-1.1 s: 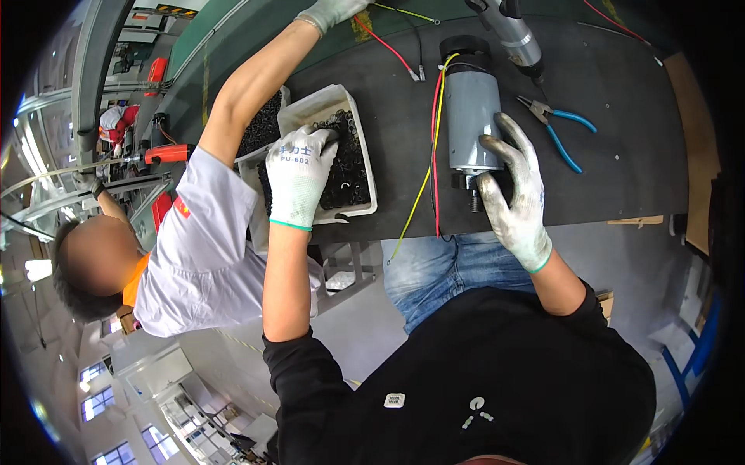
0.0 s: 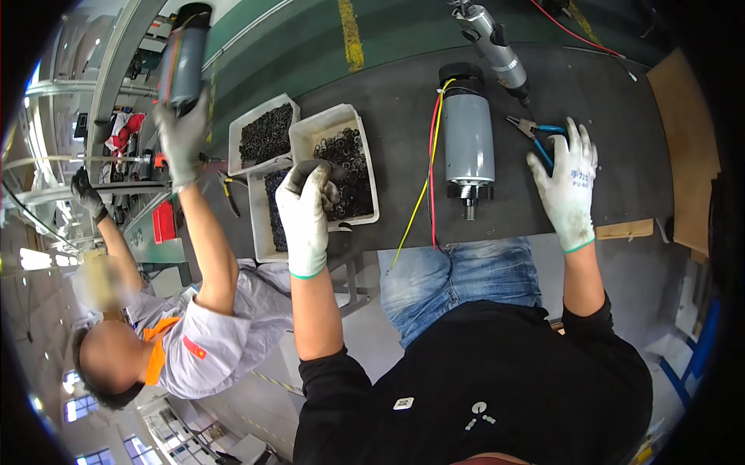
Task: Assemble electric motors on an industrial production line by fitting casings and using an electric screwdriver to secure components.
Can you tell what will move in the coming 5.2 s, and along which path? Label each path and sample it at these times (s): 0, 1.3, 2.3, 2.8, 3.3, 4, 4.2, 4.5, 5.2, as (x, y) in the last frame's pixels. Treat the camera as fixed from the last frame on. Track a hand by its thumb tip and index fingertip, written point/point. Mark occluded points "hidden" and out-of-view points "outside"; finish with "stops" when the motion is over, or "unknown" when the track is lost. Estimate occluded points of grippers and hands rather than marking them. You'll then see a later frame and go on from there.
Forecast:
gray cylindrical motor with black fan and wires: (468, 135) (468, 135) (468, 135) (468, 135) (468, 135) (468, 135) (494, 138) (476, 142) (472, 189)
blue-handled circlip pliers: (538, 135) (448, 264) (465, 244) (467, 226) (473, 219) (514, 186) (538, 153) (516, 137) (556, 145)
left hand: (321, 165)/(330, 168) (405, 233)/(408, 236) (423, 228)/(426, 225) (427, 224)/(431, 216) (420, 220)/(425, 212) (439, 182)/(428, 167) (473, 110)/(446, 100) (459, 85)/(430, 82) (506, 232)/(449, 144)
right hand: (545, 153)/(558, 136) (464, 259)/(486, 245) (482, 246)/(489, 232) (490, 229)/(493, 216) (490, 221)/(489, 202) (516, 189)/(517, 172) (527, 164)/(527, 146) (508, 143)/(502, 127) (576, 169)/(585, 133)

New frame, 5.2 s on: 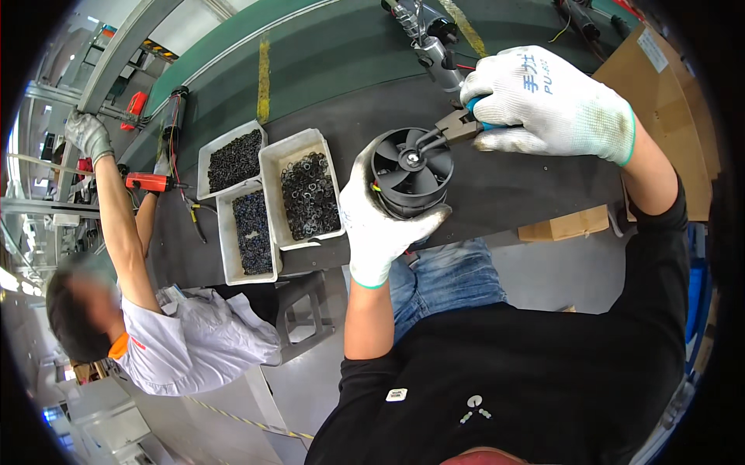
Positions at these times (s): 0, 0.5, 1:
gray cylindrical motor with black fan and wires: (409, 174) (411, 177) (417, 195)
blue-handled circlip pliers: (462, 123) (460, 124) (461, 141)
left hand: (442, 207)/(388, 141) (442, 210)/(388, 142) (436, 234)/(411, 151)

